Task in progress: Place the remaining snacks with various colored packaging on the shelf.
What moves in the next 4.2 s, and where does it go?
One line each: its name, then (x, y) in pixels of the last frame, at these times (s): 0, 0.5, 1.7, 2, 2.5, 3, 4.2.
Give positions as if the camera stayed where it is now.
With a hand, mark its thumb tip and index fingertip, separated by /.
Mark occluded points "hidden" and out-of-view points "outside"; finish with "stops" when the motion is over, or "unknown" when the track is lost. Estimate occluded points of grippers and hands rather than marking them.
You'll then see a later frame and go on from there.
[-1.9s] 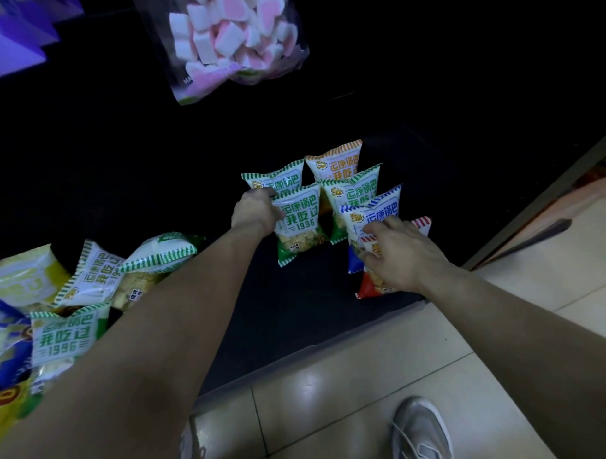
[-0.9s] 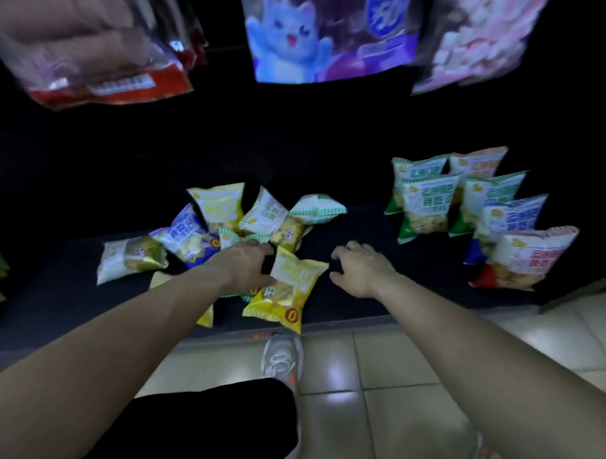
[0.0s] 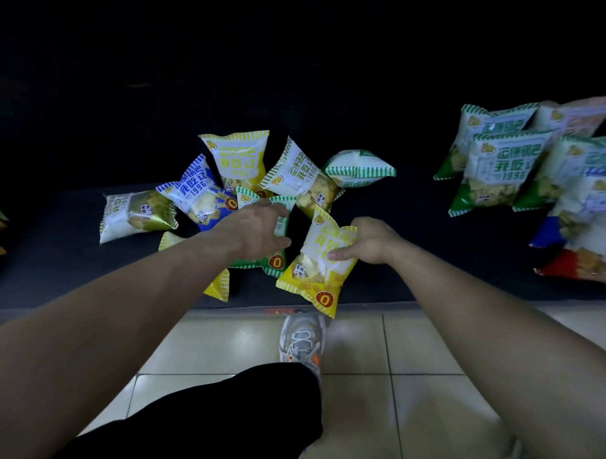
yellow snack bag: (320, 262) (452, 257) (527, 216) (526, 215) (529, 210) (524, 194) (524, 194)
green and white snack bag: (359, 168) (359, 168) (359, 168) (359, 168) (359, 168) (359, 168) (359, 153)
left hand: (289, 238)/(285, 208) (417, 250)/(403, 180) (525, 218)/(512, 174) (524, 215)/(510, 176) (524, 211)/(510, 171) (489, 202)/(473, 151) (290, 196)/(277, 155)
right hand: (326, 258)/(350, 242) (473, 277)/(477, 213) outside outside outside (599, 238)/(597, 199) (367, 160)/(380, 128)

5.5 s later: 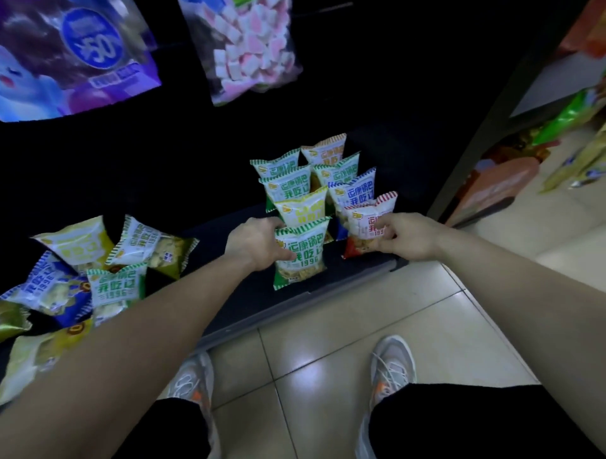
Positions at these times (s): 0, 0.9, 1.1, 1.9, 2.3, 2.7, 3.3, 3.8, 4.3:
green and white snack bag: (301, 253) (322, 247) (321, 247) (316, 246) stops
olive and white snack bag: (150, 248) (150, 248) (150, 248) (150, 248) (150, 248) (144, 249) (166, 265) (165, 259) (215, 222)
left hand: (298, 255)/(280, 221) (315, 245)/(295, 219) (313, 243)/(292, 211) (24, 346)/(0, 298) (55, 309)/(36, 288) (92, 290)/(77, 271) (95, 287)/(82, 264) (148, 303)/(121, 227) (214, 239)/(186, 198)
right hand: (369, 245)/(376, 225) (361, 249)/(364, 233) (355, 246)/(356, 229) (134, 283)/(144, 249) (127, 268)/(135, 252) (151, 262)/(159, 233) (177, 281)/(189, 257) (194, 283)/(188, 228) (277, 205)/(285, 181)

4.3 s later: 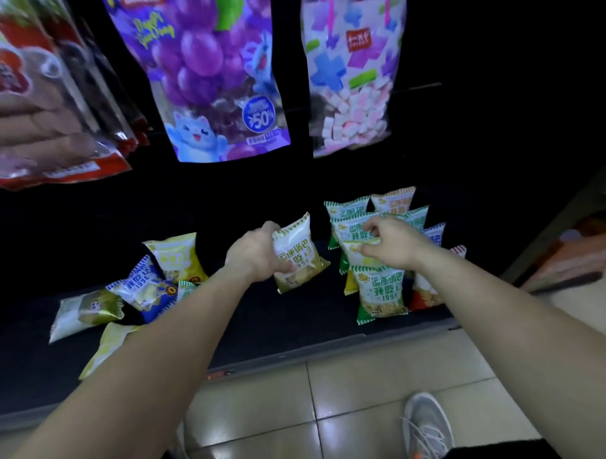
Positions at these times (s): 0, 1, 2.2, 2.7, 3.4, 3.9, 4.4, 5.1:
olive and white snack bag: (298, 253) (307, 234) (301, 226) stops
green and white snack bag: (186, 291) (186, 291) (186, 291) (189, 312) (208, 307) (284, 286) (311, 259) (316, 254)
left hand: (296, 268)/(277, 229) (305, 237)/(298, 211) (129, 336)/(124, 306) (127, 333)/(123, 310) (162, 319)/(154, 279) (272, 302)/(264, 259) (307, 264)/(292, 236) (314, 254)/(304, 230)
right hand: (356, 246)/(364, 225) (353, 240)/(356, 232) (217, 311)/(223, 291) (183, 316)/(211, 310) (222, 330)/(229, 291) (308, 298)/(317, 252) (371, 255)/(377, 234) (359, 256)/(363, 239)

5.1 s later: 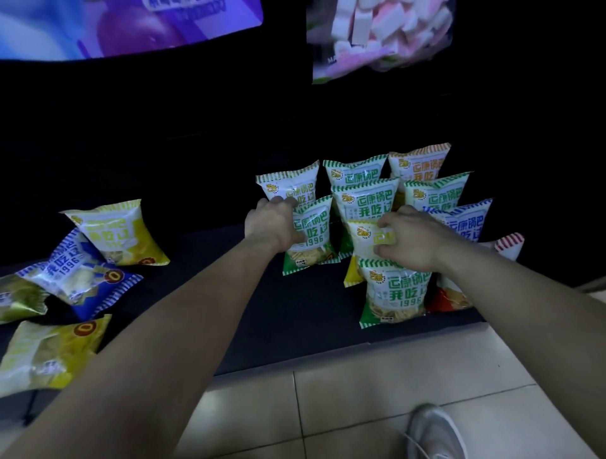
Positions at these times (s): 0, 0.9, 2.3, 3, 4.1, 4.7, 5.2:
green and white snack bag: (310, 235) (304, 223) stops
yellow snack bag: (52, 354) (52, 354) (88, 359) (299, 277) (324, 271) (320, 261) (320, 261)
left hand: (306, 237)/(294, 201) outside outside/(13, 302) (289, 296)/(277, 240) (324, 270)/(308, 231) (28, 327)/(22, 272) (13, 294)/(0, 267)
right hand: (372, 246)/(378, 218) (72, 389)/(101, 331) (103, 446)/(127, 334) (388, 285)/(395, 228) (393, 279)/(398, 235) (155, 308)/(175, 253) (118, 268)/(145, 230)

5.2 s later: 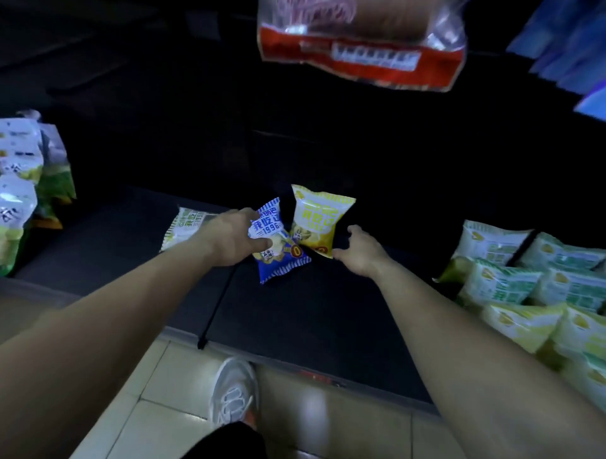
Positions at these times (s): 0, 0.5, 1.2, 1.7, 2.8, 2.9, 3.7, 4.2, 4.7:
yellow snack bag: (318, 220) (319, 221) (532, 326) (546, 401) (504, 393) stops
blue and white snack bag: (276, 242) (276, 242) (276, 242) (276, 242) (276, 242) (276, 242) (264, 240) (289, 257) (434, 287)
left hand: (270, 242)/(256, 214) (267, 250)/(252, 235) (512, 341)/(474, 246) (557, 422)/(535, 335) (488, 373)/(464, 296) (423, 359)/(400, 281) (231, 285)/(219, 257) (233, 286)/(219, 255) (425, 330)/(398, 250)
right hand: (330, 252)/(351, 226) (305, 230)/(331, 218) (536, 364)/(552, 292) outside (529, 376)/(530, 325) (474, 350)/(481, 300) (266, 257)/(290, 241) (288, 290)/(313, 260) (457, 385)/(476, 291)

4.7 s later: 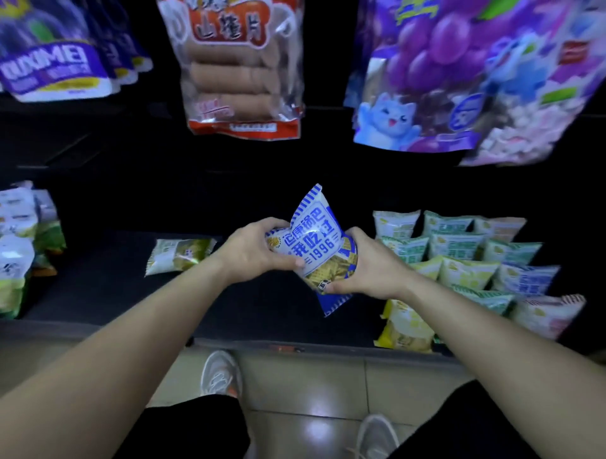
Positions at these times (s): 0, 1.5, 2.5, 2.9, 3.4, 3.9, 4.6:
blue and white snack bag: (318, 249) (355, 237) stops
olive and white snack bag: (179, 256) (179, 256) (179, 256) (179, 256) (172, 258) (194, 277) (295, 260)
left hand: (301, 267)/(290, 230) (350, 231)/(346, 212) (251, 254)/(242, 237) (140, 289)/(129, 271) (128, 297)/(117, 290) (138, 288)/(126, 279) (287, 271)/(264, 240)
right hand: (324, 294)/(338, 245) (400, 261)/(413, 240) (325, 261)/(334, 237) (209, 266)/(216, 243) (178, 258)/(188, 238) (196, 298)/(208, 267) (310, 302)/(311, 240)

